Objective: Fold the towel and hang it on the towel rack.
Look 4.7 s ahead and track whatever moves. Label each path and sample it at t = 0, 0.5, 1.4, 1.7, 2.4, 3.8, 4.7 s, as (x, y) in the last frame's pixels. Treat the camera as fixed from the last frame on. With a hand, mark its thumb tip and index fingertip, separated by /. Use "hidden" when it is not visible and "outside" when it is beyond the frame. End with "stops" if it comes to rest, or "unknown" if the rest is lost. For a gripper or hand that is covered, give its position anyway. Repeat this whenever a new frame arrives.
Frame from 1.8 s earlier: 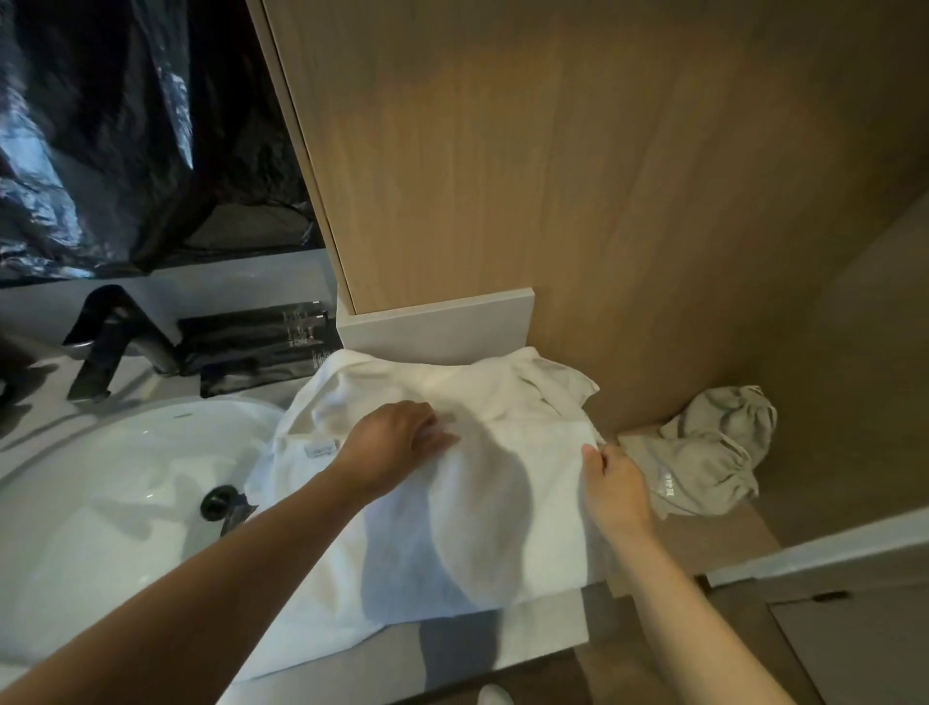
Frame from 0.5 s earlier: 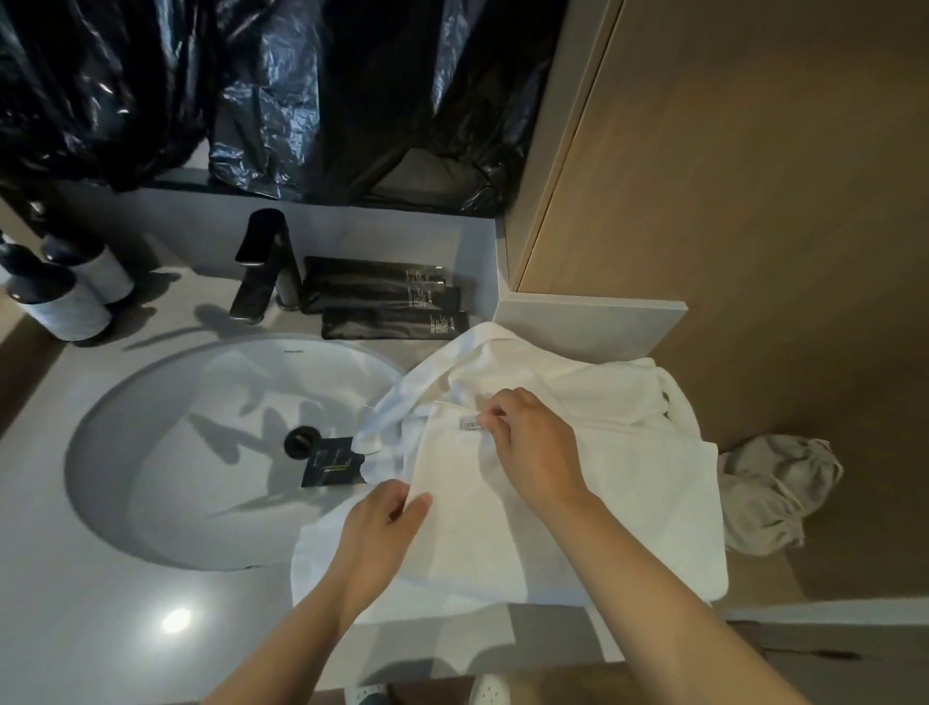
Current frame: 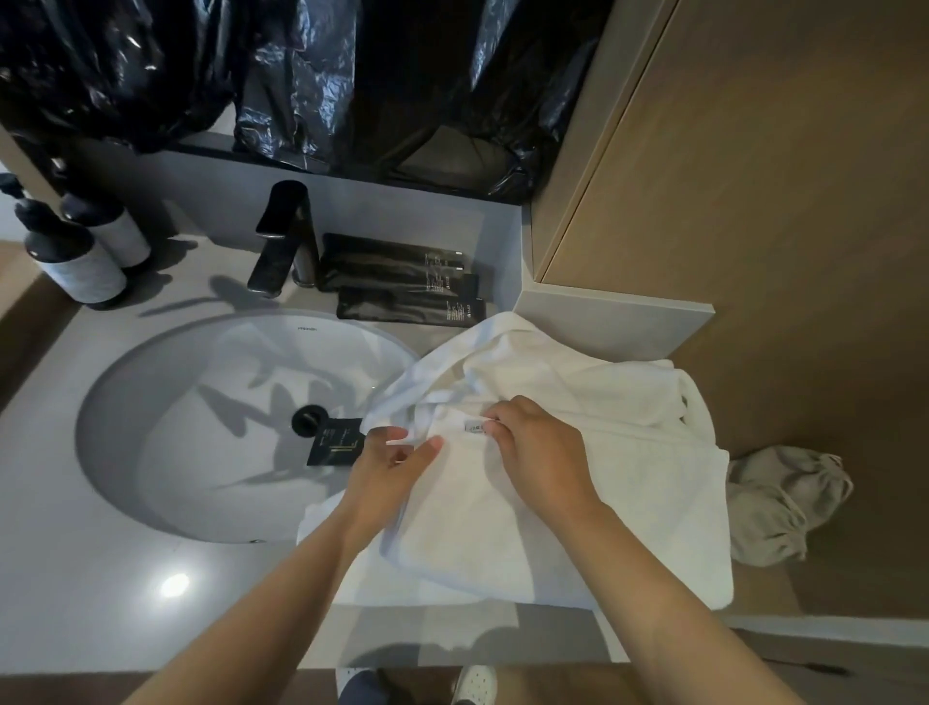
small white hand towel: (559, 516) (562, 500) (560, 504) (563, 501) (646, 508) (696, 520) outside
left hand: (433, 435)/(412, 433) (446, 395)/(429, 416) (442, 411)/(427, 427) (448, 436)/(420, 443) (620, 397)/(588, 399) (770, 411)/(719, 408) outside
right hand: (492, 417)/(487, 419) (491, 393)/(485, 399) (523, 421)/(527, 418) (518, 416)/(525, 417) (720, 437)/(714, 423) (793, 580)/(819, 574) outside

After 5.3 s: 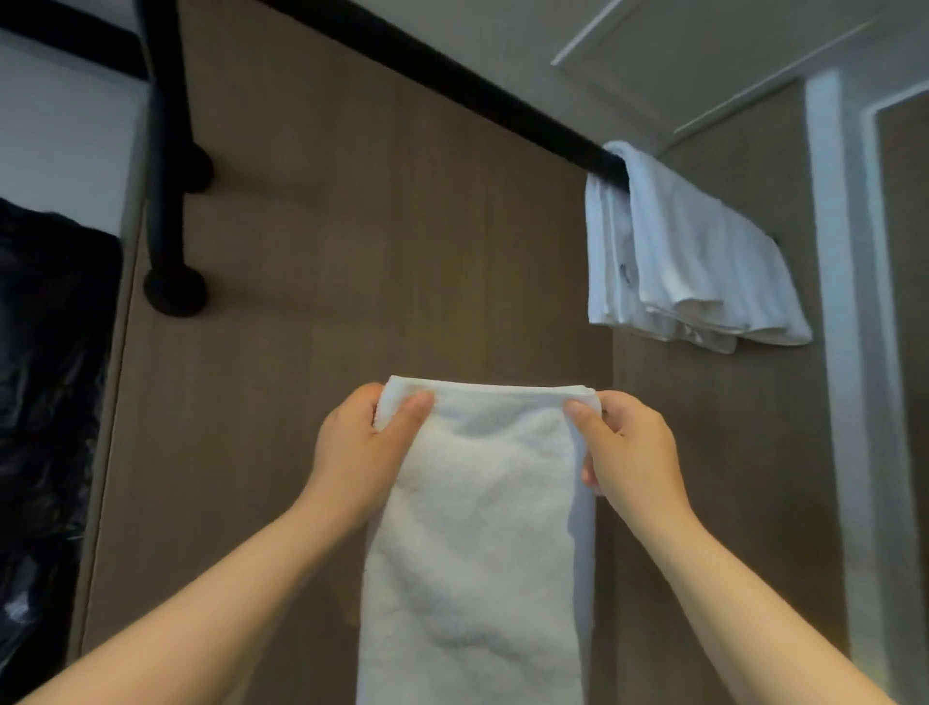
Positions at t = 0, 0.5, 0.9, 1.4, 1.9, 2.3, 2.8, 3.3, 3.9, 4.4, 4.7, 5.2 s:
small white hand towel: (482, 545) (506, 464) (545, 452) (588, 347) (580, 283) (558, 246) (538, 246) (514, 273) (532, 272) (531, 277) (530, 276) (532, 244)
left hand: (420, 389)/(409, 419) (437, 282)/(404, 319) (455, 252)/(447, 286) (566, 184)/(556, 140) (577, 109)/(575, 55) (551, 66)/(542, 1) (539, 63)/(522, 7) (531, 69)/outside (519, 109)/(451, 133) (510, 102)/(488, 132) (516, 99)/(481, 131) (523, 21)/(495, 8)
right hand: (576, 398)/(570, 427) (612, 294)/(625, 347) (645, 274)/(635, 283) (642, 239)/(679, 156) (646, 168)/(680, 96) (640, 122)/(660, 59) (609, 114)/(619, 76) (570, 100)/(561, 112) (567, 97)/(578, 144) (637, 134)/(634, 138) (612, 170)/(629, 213) (626, 96)/(635, 107)

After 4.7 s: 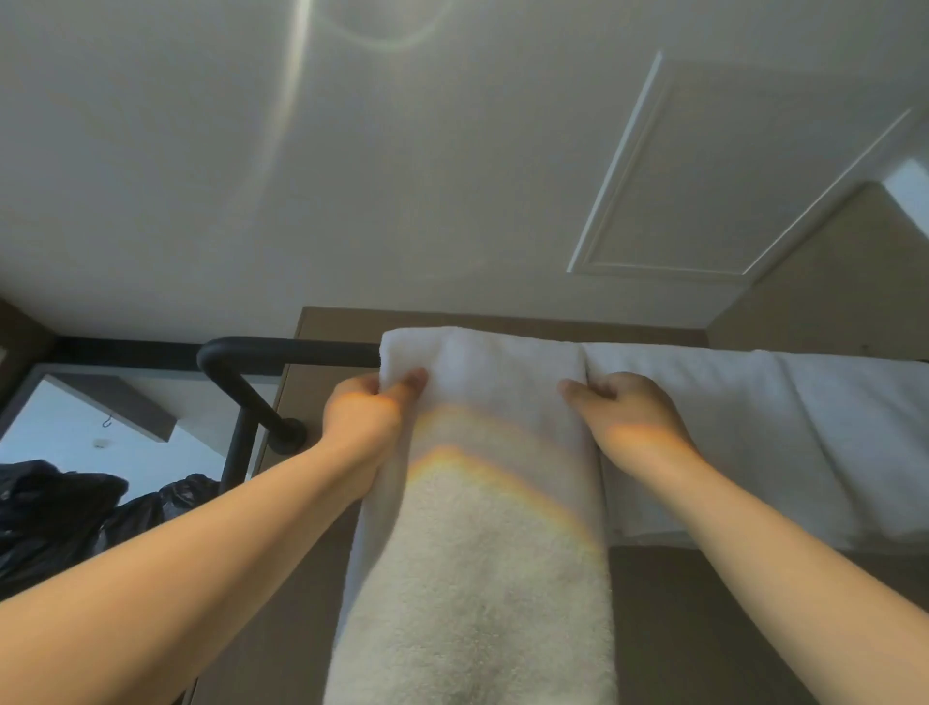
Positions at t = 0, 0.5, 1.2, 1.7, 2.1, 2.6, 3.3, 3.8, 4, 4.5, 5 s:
small white hand towel: (482, 509) (503, 466) (494, 466) (488, 467) (490, 413) (484, 418) (480, 433) (479, 428) stops
left hand: (423, 361)/(416, 387) (428, 303)/(407, 303) (426, 320)/(380, 315) (432, 374)/(417, 374) (423, 315)/(405, 329) (416, 306)/(380, 320) (412, 403)/(429, 428) (418, 436)/(438, 454) (418, 457)/(431, 463) (396, 451)/(405, 482) (397, 466)/(365, 448)
right hand: (560, 380)/(591, 418) (565, 309)/(590, 309) (540, 328)/(554, 359) (570, 371)/(581, 391) (558, 328)/(585, 360) (550, 323)/(574, 329) (540, 430)/(548, 443) (544, 394)/(550, 402) (546, 448)/(549, 454) (543, 495)/(537, 511) (552, 510)/(547, 498)

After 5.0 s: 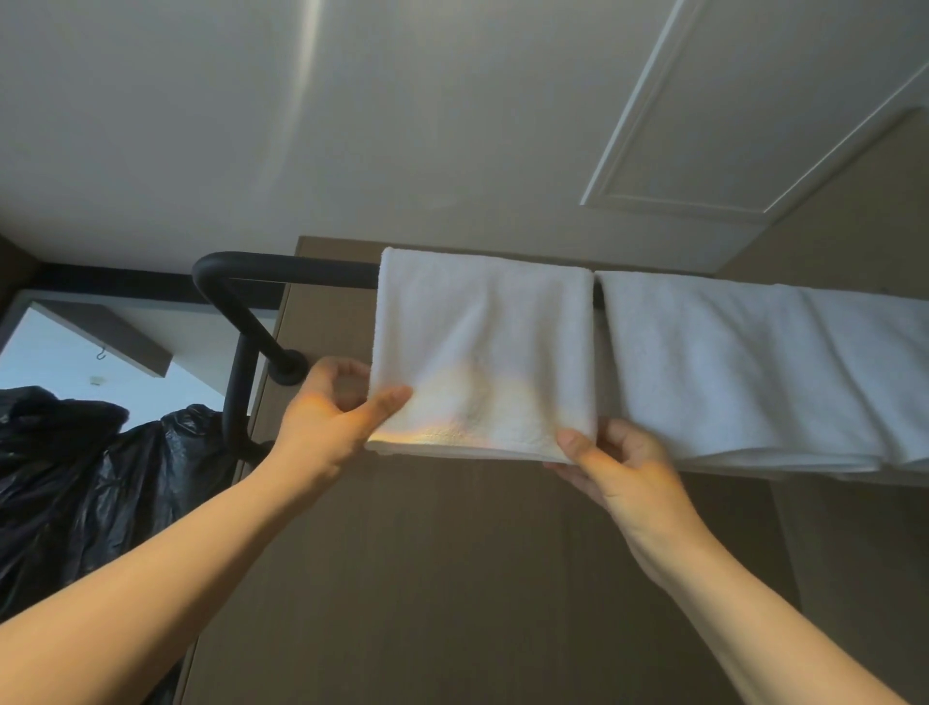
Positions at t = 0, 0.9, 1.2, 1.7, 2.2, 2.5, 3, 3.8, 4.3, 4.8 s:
small white hand towel: (483, 356) (485, 357) (478, 358) (479, 360) (501, 359) (501, 352) (491, 441) hidden hidden hidden
left hand: (406, 388)/(372, 372) (401, 346)/(412, 380) (403, 349)/(409, 378) (406, 349)/(413, 374) (431, 355)/(435, 386) (446, 405)/(431, 424) outside unknown
right hand: (562, 434)/(558, 424) (570, 435)/(561, 431) (531, 318)/(542, 297) (454, 277)/(481, 274) (488, 300)/(515, 247) (497, 439)/(513, 379) outside unknown

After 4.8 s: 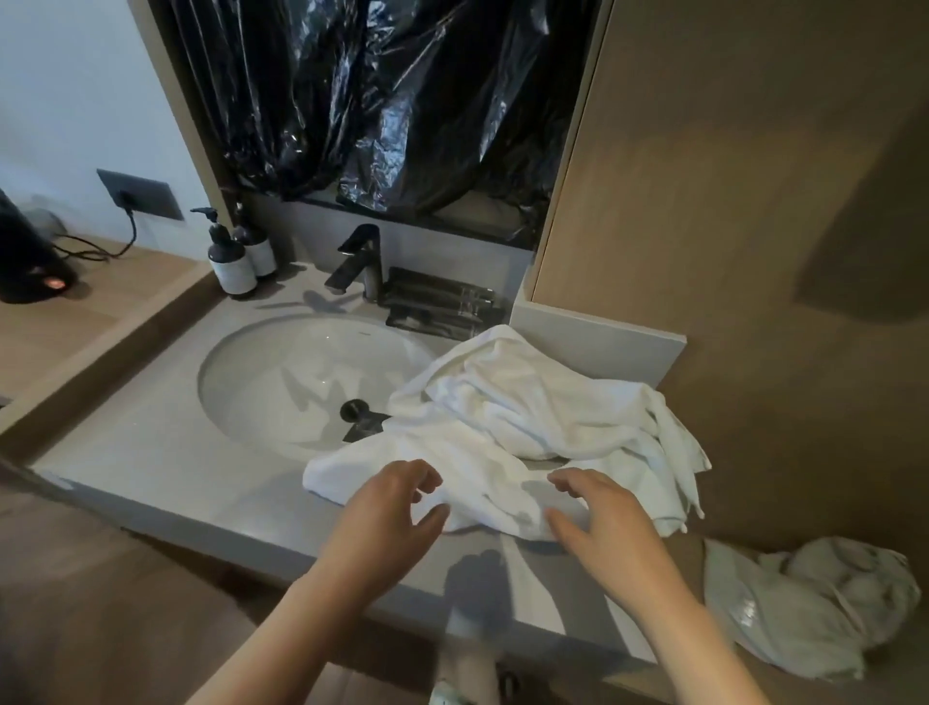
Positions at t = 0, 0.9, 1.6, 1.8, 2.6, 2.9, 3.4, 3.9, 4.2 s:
large white towel: (515, 433) (515, 433) (515, 433) (515, 433) (508, 435) (509, 430) (517, 432) (526, 430) (528, 414)
left hand: (451, 498)/(441, 476) (465, 366)/(464, 351) (463, 425)/(462, 405) (454, 464)/(451, 442) (438, 474)/(429, 469) (461, 395)/(428, 425) (478, 397)/(450, 415) (479, 381)/(449, 406) (480, 357)/(461, 390)
right hand: (545, 504)/(543, 469) (548, 402)/(560, 386) (532, 469)/(542, 457) (515, 491)/(533, 474) (534, 477)/(534, 486) (565, 418)/(574, 459) (561, 434)/(579, 445) (586, 440)/(656, 445) (592, 374)/(613, 360)

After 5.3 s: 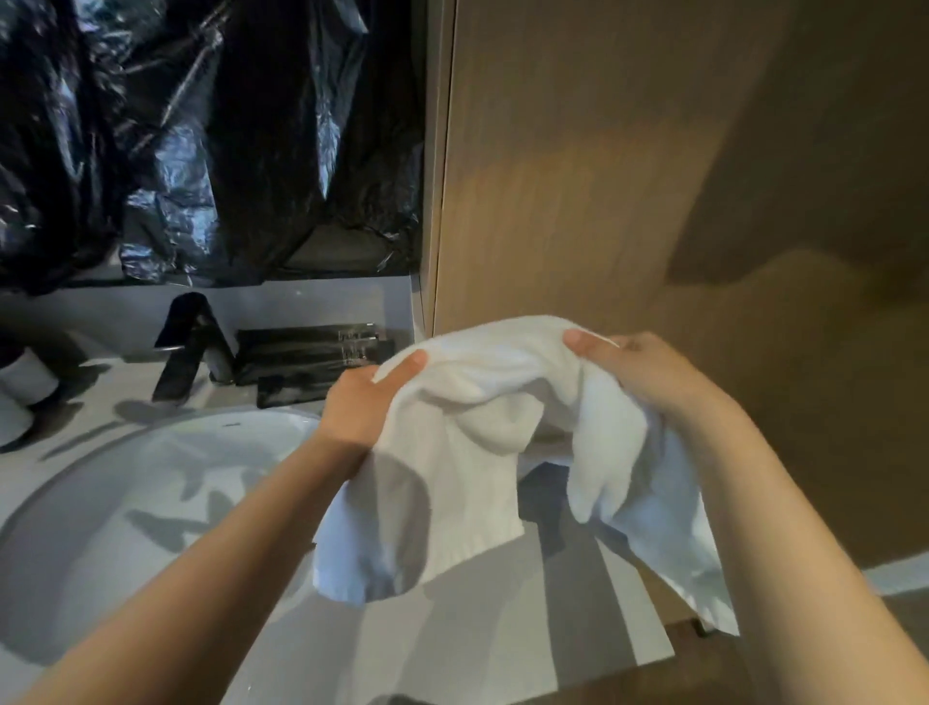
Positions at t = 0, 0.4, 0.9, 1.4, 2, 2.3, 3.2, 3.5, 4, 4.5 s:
large white towel: (493, 429) (487, 454) (494, 461) (473, 472) (452, 454) (436, 459) (483, 364) (531, 163) (485, 278) (540, 205)
left hand: (420, 353)/(416, 386) (438, 484)/(425, 465) (429, 503)/(417, 472) (429, 517)/(425, 497) (434, 526)/(419, 512) (394, 379)/(389, 386) (377, 124)/(386, 129) outside outside outside
right hand: (563, 334)/(585, 381) (546, 468)/(548, 452) (507, 478)/(508, 481) (494, 440)/(492, 457) (493, 399)/(489, 411) (477, 410)/(484, 374) (647, 211)/(647, 253) outside (689, 136)/(724, 186) outside

